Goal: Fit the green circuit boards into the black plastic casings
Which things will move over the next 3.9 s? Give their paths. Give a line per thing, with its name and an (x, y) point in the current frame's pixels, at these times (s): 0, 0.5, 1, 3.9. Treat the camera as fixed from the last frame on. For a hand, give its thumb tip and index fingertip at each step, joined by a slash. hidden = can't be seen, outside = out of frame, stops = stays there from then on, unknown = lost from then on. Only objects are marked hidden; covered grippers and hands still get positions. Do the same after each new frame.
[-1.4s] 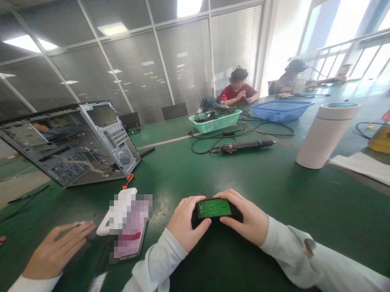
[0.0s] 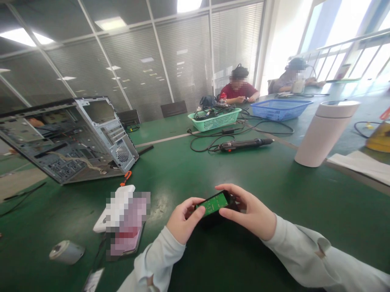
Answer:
black plastic casing: (214, 208) (221, 217) (221, 237) hidden
green circuit board with display: (212, 204) (211, 212) (211, 221) (204, 219)
left hand: (204, 205)/(206, 203) (209, 208)/(204, 220) unknown
right hand: (220, 209)/(217, 191) (220, 196)/(222, 197) (215, 212)/(214, 209) (200, 199)/(200, 211)

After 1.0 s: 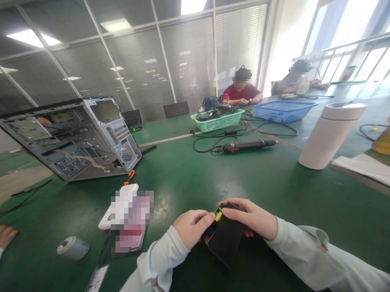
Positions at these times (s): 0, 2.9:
right hand: (219, 211)/(218, 209) (203, 199)/(204, 210)

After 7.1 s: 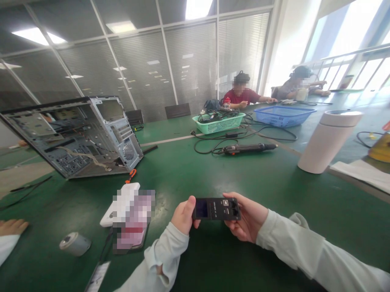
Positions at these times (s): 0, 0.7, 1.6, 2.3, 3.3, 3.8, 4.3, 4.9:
black plastic casing: (218, 208) (217, 200) (223, 225) (225, 195) (226, 196) hidden hidden hidden
green circuit board with display: (212, 208) (213, 195) (210, 217) (185, 192) (183, 192) (187, 193) (195, 200) (214, 217)
left hand: (191, 195)/(198, 222) (206, 201)/(202, 199) (212, 208)/(213, 218) (179, 190)/(194, 189) (178, 190)/(192, 187) (180, 191)/(193, 187) (188, 192)/(201, 196) (196, 193)/(210, 205)
right hand: (224, 194)/(229, 217) (221, 203)/(221, 185) (219, 207)/(213, 201) (231, 190)/(214, 197) (235, 205)/(232, 189) unknown

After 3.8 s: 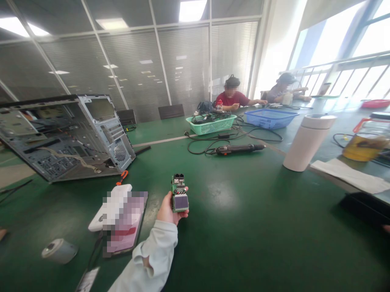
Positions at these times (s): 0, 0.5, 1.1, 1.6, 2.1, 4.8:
green circuit board with display: (180, 194) (188, 200) (207, 216) (202, 215) (207, 206) hidden
left hand: (173, 191)/(186, 187) (182, 192)/(194, 196) (189, 193)/(203, 205) (185, 192)/(198, 204) (177, 190)/(189, 192) (180, 190)/(190, 193)

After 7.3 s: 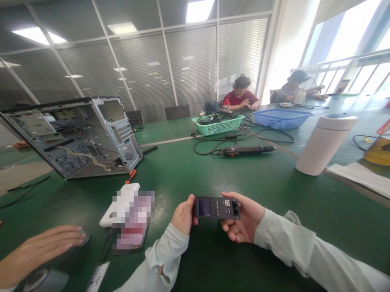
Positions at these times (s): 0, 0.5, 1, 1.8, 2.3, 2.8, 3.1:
black plastic casing: (218, 208) (216, 202) (216, 198) (223, 209) (215, 199) stops
green circuit board with display: (212, 208) (212, 194) stops
left hand: (192, 193)/(198, 218) (197, 197)/(201, 196) (210, 210)/(200, 203) (212, 210)/(213, 210) (204, 204)/(203, 201) stops
right hand: (223, 195)/(220, 221) (220, 197)/(220, 186) (220, 205)/(219, 183) (216, 199)/(218, 192) (218, 206)/(219, 194) (220, 203)/(219, 190) (221, 200)/(219, 190)

